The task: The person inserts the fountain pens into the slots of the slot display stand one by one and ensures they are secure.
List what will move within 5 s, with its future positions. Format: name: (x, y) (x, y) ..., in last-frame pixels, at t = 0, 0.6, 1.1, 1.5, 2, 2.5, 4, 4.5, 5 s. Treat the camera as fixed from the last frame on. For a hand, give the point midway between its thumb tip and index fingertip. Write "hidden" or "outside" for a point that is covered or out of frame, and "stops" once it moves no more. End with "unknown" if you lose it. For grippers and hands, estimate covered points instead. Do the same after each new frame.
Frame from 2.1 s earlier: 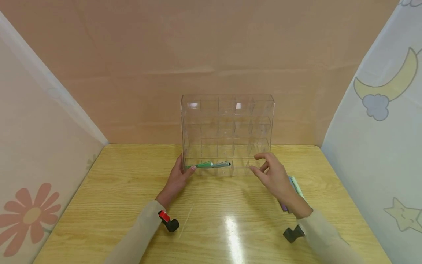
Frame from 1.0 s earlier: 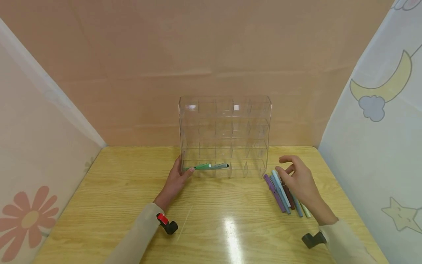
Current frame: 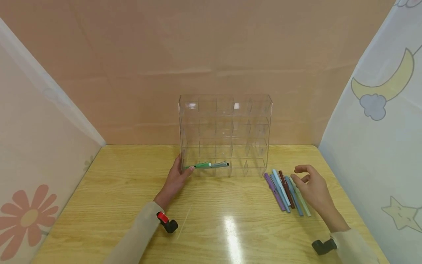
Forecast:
pale green fountain pen: (301, 197) (301, 197) (301, 196) (301, 196) (303, 196) (305, 195) (310, 191) (309, 185) (308, 182)
right hand: (299, 173) (300, 180) (299, 182) (300, 182) (301, 182) (304, 179) (313, 175) (313, 173) (313, 171)

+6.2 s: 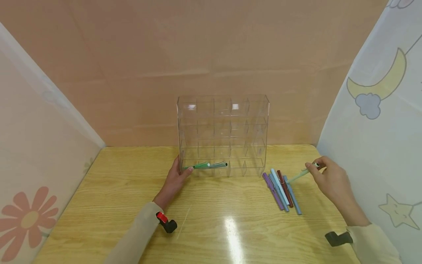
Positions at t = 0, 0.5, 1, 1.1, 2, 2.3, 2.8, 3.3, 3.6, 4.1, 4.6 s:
pale green fountain pen: (302, 174) (302, 170) (297, 166) (296, 166) (282, 164) (278, 163) (268, 161) (254, 160) (248, 159) (244, 161) (239, 163)
right hand: (316, 167) (318, 164) (313, 161) (312, 160) (298, 159) (294, 159) (283, 159) (268, 157) (262, 158) (256, 161) (251, 163)

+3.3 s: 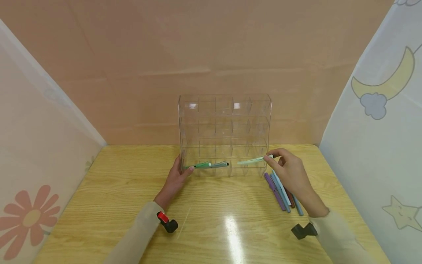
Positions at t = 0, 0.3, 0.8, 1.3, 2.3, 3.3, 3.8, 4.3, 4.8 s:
pale green fountain pen: (255, 160) (250, 160) (245, 162) (240, 163) (236, 164) stops
right hand: (270, 158) (263, 159) (257, 161) (252, 163) (245, 164) (242, 165) (245, 167) (249, 169) (255, 172)

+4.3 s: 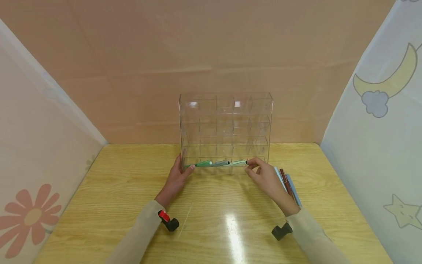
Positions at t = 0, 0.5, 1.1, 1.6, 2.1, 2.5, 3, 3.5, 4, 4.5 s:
right hand: (250, 168) (256, 171) (270, 175) (282, 175) (290, 175) (295, 176) (297, 177) (296, 179) stops

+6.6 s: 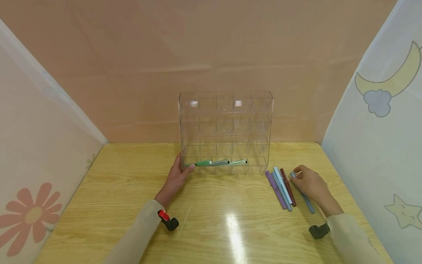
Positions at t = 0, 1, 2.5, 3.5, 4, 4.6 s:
slate blue fountain pen: (303, 193) (306, 188) (305, 183) (305, 180) (305, 178) (304, 174)
right hand: (298, 177) (304, 171) (307, 169) (310, 169) (311, 169) (312, 165)

